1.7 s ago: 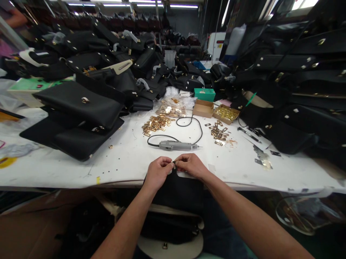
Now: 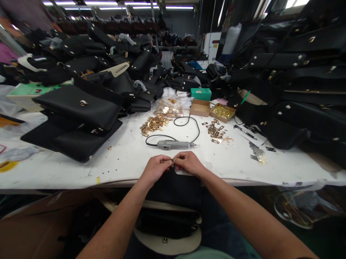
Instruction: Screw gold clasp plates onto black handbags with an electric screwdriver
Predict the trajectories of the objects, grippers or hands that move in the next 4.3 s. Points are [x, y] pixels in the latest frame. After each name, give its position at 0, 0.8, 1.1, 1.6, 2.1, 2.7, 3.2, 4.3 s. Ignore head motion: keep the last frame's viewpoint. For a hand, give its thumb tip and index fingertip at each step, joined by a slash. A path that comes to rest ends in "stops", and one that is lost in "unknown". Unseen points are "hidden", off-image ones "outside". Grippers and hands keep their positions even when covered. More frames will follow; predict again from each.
left hand: [173, 162]/[173, 161] [171, 172]/[173, 171] stops
right hand: [175, 161]/[173, 163] [175, 162]/[173, 161] [176, 167]/[172, 163] [177, 167]/[173, 163] [174, 167]/[172, 163] [175, 168]/[173, 163] [175, 169]/[173, 162] [173, 160]/[173, 163]

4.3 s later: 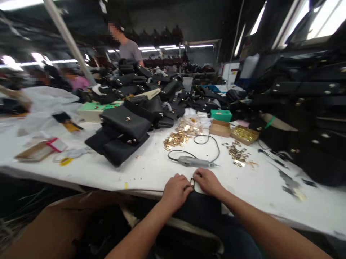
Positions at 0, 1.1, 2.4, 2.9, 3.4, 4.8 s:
gray electric screwdriver: [196, 163] [196, 163] [196, 163] [196, 163] [196, 163] [271, 148]
right hand: [196, 176]/[195, 180] [240, 165]/[239, 166] [195, 178]/[193, 178] [198, 178]/[196, 180] [199, 179]/[196, 180] [261, 142]/[262, 147]

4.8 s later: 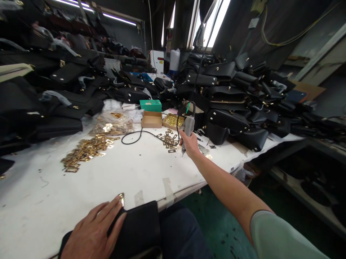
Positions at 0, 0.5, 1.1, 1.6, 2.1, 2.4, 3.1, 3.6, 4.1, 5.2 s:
black handbag with cream trim: hidden [129, 242] outside outside outside outside outside outside outside outside
gray electric screwdriver: [188, 133] [184, 134] [135, 163] [125, 173] [124, 173] [123, 175] [124, 164] [116, 168] [105, 173] [106, 173]
gold clasp plate: hidden [121, 199] [119, 205] [118, 206] [117, 207] [117, 207] [118, 206] stops
right hand: [179, 131]/[182, 134] [176, 131]/[180, 136] [123, 160]/[130, 162] [113, 170]/[122, 172] [111, 171]/[120, 174] [110, 173]/[119, 176] [108, 165]/[116, 168] [99, 172]/[107, 175] [87, 190]/[98, 192] [88, 191]/[100, 193]

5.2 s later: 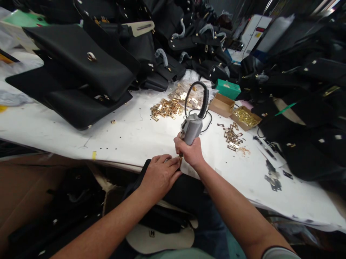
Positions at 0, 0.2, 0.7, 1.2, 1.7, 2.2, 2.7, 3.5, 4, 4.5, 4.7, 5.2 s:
gray electric screwdriver: [190, 133] [190, 132] [207, 131] [203, 130] [206, 134] [202, 140] [204, 140] [206, 140] [204, 140] [205, 140] [202, 138] [190, 138]
right hand: [174, 139]/[178, 145] [175, 138]/[180, 145] [194, 128]/[190, 136] [193, 125]/[190, 133] [196, 129]/[193, 139] [190, 136]/[188, 146] [193, 136]/[190, 146] [194, 135]/[190, 145] [193, 136]/[190, 146] [193, 135]/[190, 145] [189, 136]/[187, 144] [173, 143]/[177, 151]

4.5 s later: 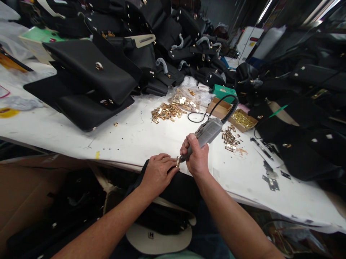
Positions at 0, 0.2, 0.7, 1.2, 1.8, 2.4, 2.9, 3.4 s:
black handbag with cream trim: [167, 202] [167, 202] [167, 200] [167, 199] [169, 209] [211, 232] outside hidden
gray electric screwdriver: [201, 140] [198, 138] [188, 138] [181, 139] [198, 127] [190, 143] [193, 147] [193, 147]
gold clasp plate: [178, 162] [178, 162] hidden hidden [178, 164] [206, 176] [255, 195] hidden
right hand: [189, 135]/[187, 144] [186, 136]/[184, 144] [172, 142]/[176, 150] [166, 148]/[172, 153] [186, 132]/[185, 135] [202, 152]/[201, 143] outside/[296, 254] unknown

